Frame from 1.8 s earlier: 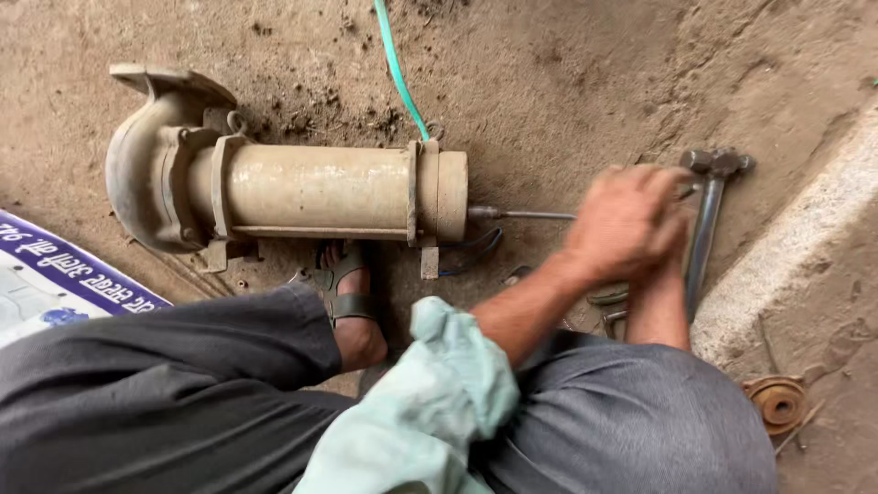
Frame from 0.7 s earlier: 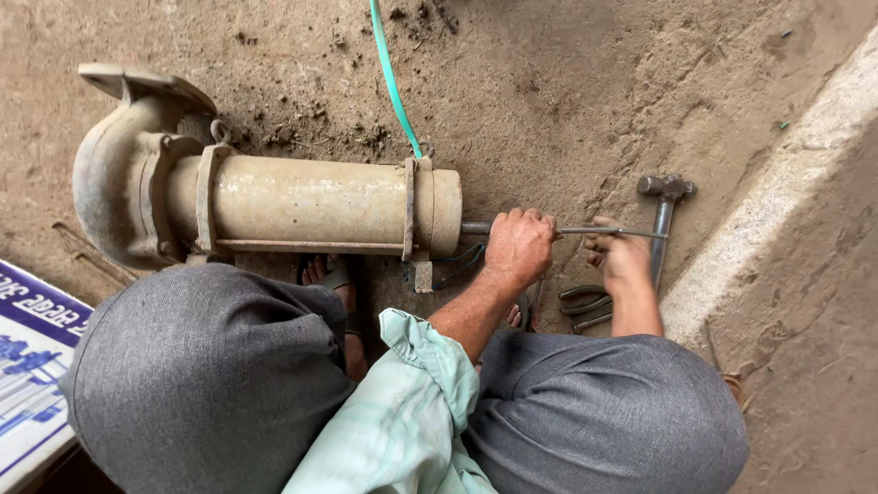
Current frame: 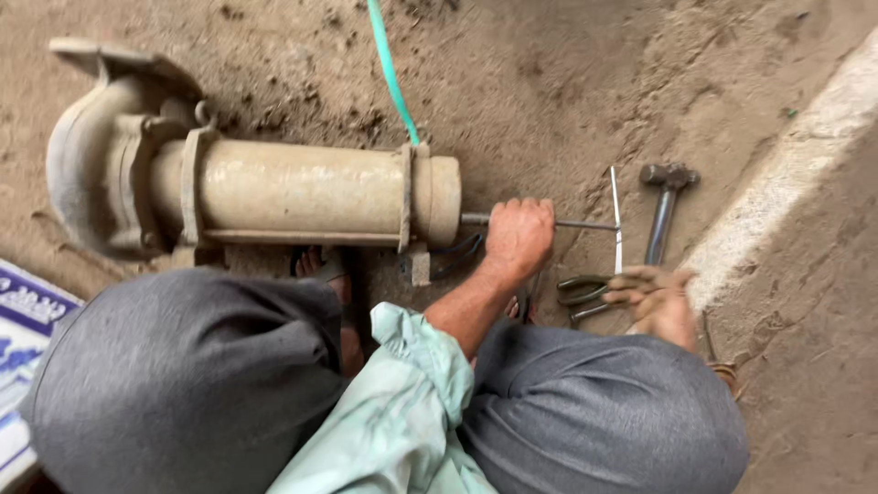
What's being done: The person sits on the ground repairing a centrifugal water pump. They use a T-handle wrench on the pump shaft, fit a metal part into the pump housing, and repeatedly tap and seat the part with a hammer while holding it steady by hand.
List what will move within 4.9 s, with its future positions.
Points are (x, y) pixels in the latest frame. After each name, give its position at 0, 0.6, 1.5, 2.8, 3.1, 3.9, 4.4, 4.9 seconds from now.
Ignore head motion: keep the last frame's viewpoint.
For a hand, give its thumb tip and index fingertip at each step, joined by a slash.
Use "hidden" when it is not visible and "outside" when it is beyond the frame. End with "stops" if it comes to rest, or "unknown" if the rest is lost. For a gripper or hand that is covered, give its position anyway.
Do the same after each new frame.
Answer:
T-handle socket wrench: (565, 224) (584, 249) (592, 234) (597, 228) (594, 238) (590, 243) (591, 228) (596, 232)
left hand: (546, 210)/(544, 206) (568, 252)/(551, 242) (570, 237)/(568, 224) (582, 235)/(575, 227) (592, 245)/(574, 241) (572, 248)/(567, 232) (569, 236)/(567, 222) (568, 244)/(570, 230)
right hand: (717, 239)/(635, 244) (762, 213)/(692, 197) (702, 245)/(631, 268) (752, 196)/(678, 186) (726, 185)/(667, 172) (733, 174)/(664, 181) (720, 215)/(651, 224) (709, 242)/(649, 249)

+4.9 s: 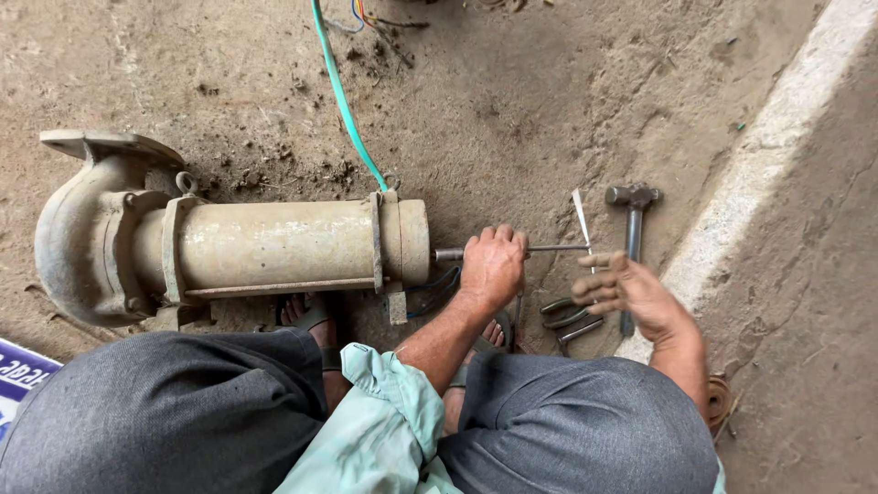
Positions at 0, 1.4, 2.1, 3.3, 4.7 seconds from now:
T-handle socket wrench: (538, 248) (522, 248) (515, 257) (519, 245) (526, 245)
left hand: (517, 262)/(517, 248) (504, 259)/(507, 246) (427, 280)/(435, 245) (431, 264)/(426, 255) (433, 270)/(425, 259)
right hand: (627, 248)/(586, 260) (529, 263)/(526, 246) (529, 267)/(537, 256) (540, 254)/(555, 240) (561, 252)/(568, 240)

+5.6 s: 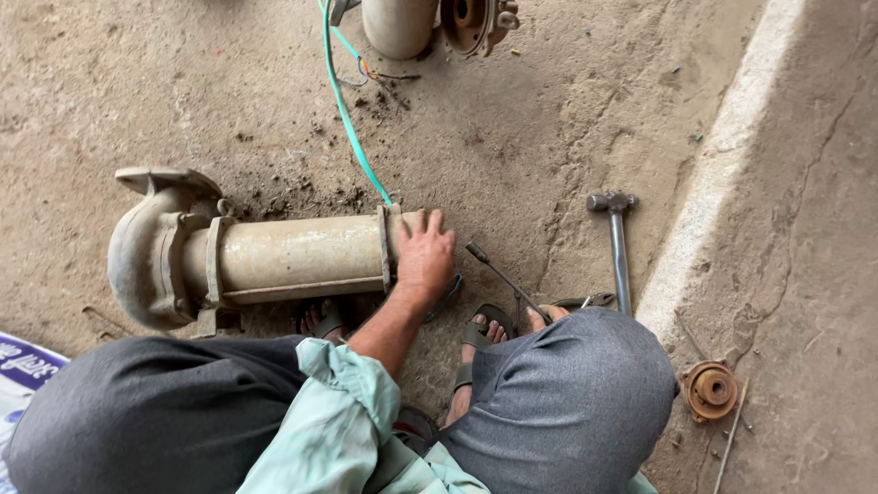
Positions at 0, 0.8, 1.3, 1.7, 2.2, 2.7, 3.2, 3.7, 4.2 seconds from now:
T-handle socket wrench: (519, 291) (529, 310) (554, 279) (541, 270) (525, 266) (505, 236) (510, 233) (505, 207) (501, 216)
left hand: (445, 247)/(446, 241) (430, 140)/(413, 129) (180, 354)/(181, 354) (230, 385)/(214, 376) (119, 317)/(103, 317) (341, 182)/(340, 170) (502, 237)/(502, 229) (495, 211)/(495, 207) (490, 216)/(491, 215)
right hand: (524, 318)/(533, 314) (576, 345)/(586, 332) (585, 302)/(598, 283) (574, 287)/(591, 277) (562, 270)/(560, 281) (549, 235)/(543, 247) (561, 232)/(547, 248) (543, 202)/(541, 210) (536, 212)/(546, 214)

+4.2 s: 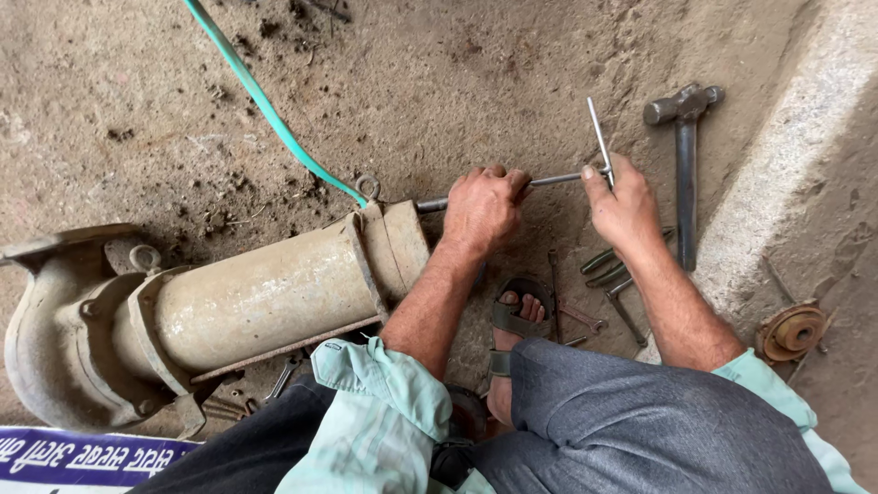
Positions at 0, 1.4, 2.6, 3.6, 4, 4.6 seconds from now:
steel-handled hammer: (686, 162) (686, 162) (686, 162) (685, 170) (611, 215) (694, 176)
right hand: (587, 174)/(598, 164) (572, 145)/(589, 168) (562, 158)/(576, 168) (663, 178)/(680, 166) (618, 227)/(629, 222) (671, 202)/(683, 199)

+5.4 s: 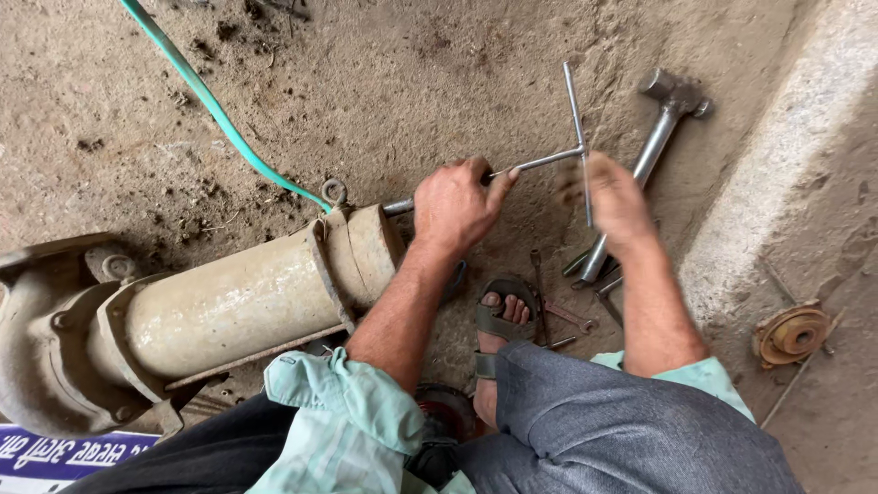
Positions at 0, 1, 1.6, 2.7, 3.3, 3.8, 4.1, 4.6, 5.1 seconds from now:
T-handle socket wrench: (510, 170) (507, 208) (514, 188) (516, 212) (511, 190) (536, 216) (521, 185) (521, 170) (529, 182)
left hand: (516, 172)/(488, 174) (679, 172)/(645, 151) (634, 122)/(616, 118) (623, 227)/(640, 183) (495, 202)/(498, 199) (516, 222)/(511, 221) (498, 194)/(498, 187) (481, 188)/(483, 179) (480, 193)/(480, 188)
right hand: (591, 159)/(582, 166) (549, 160)/(568, 146) (555, 145)/(566, 123) (604, 158)/(588, 178) (518, 206)/(564, 212) (586, 220)/(600, 198) (572, 152)/(595, 150) (626, 152)/(631, 138) (599, 137)/(587, 159)

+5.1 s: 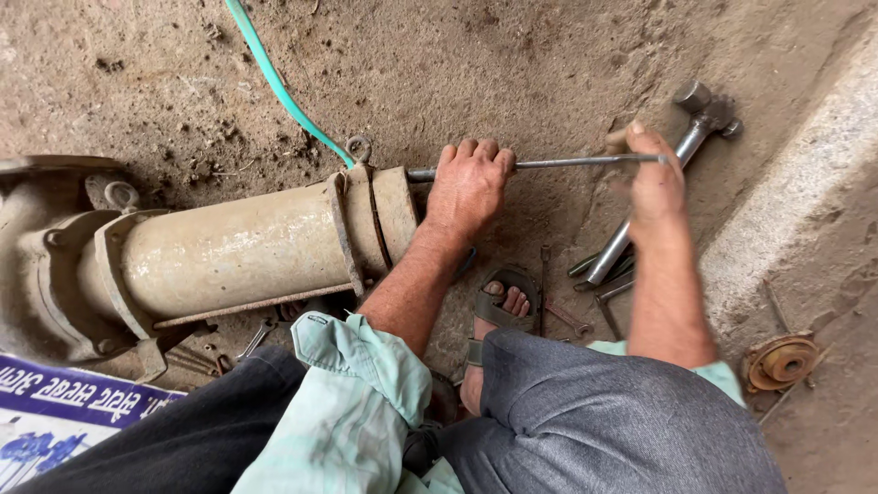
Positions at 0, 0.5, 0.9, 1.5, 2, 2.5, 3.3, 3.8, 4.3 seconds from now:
small rusty spanner: (567, 318) (567, 318) (567, 318) (567, 318) (567, 318) (567, 318) (567, 318) (567, 318) (559, 294)
left hand: (502, 169)/(501, 164) (469, 186)/(467, 140) (422, 252)/(425, 206) (413, 268)/(417, 259) (421, 276)/(433, 211) (422, 274)/(418, 223) (410, 197)/(398, 160) (421, 208)/(400, 177) (390, 177)/(377, 155)
right hand: (636, 124)/(616, 148) (617, 172)/(621, 162) (573, 131)/(577, 114) (397, 160)/(409, 165) (383, 157)/(390, 170) (444, 164)/(456, 169) (609, 266)/(617, 266) (569, 311)/(576, 305) (552, 320)/(562, 301)

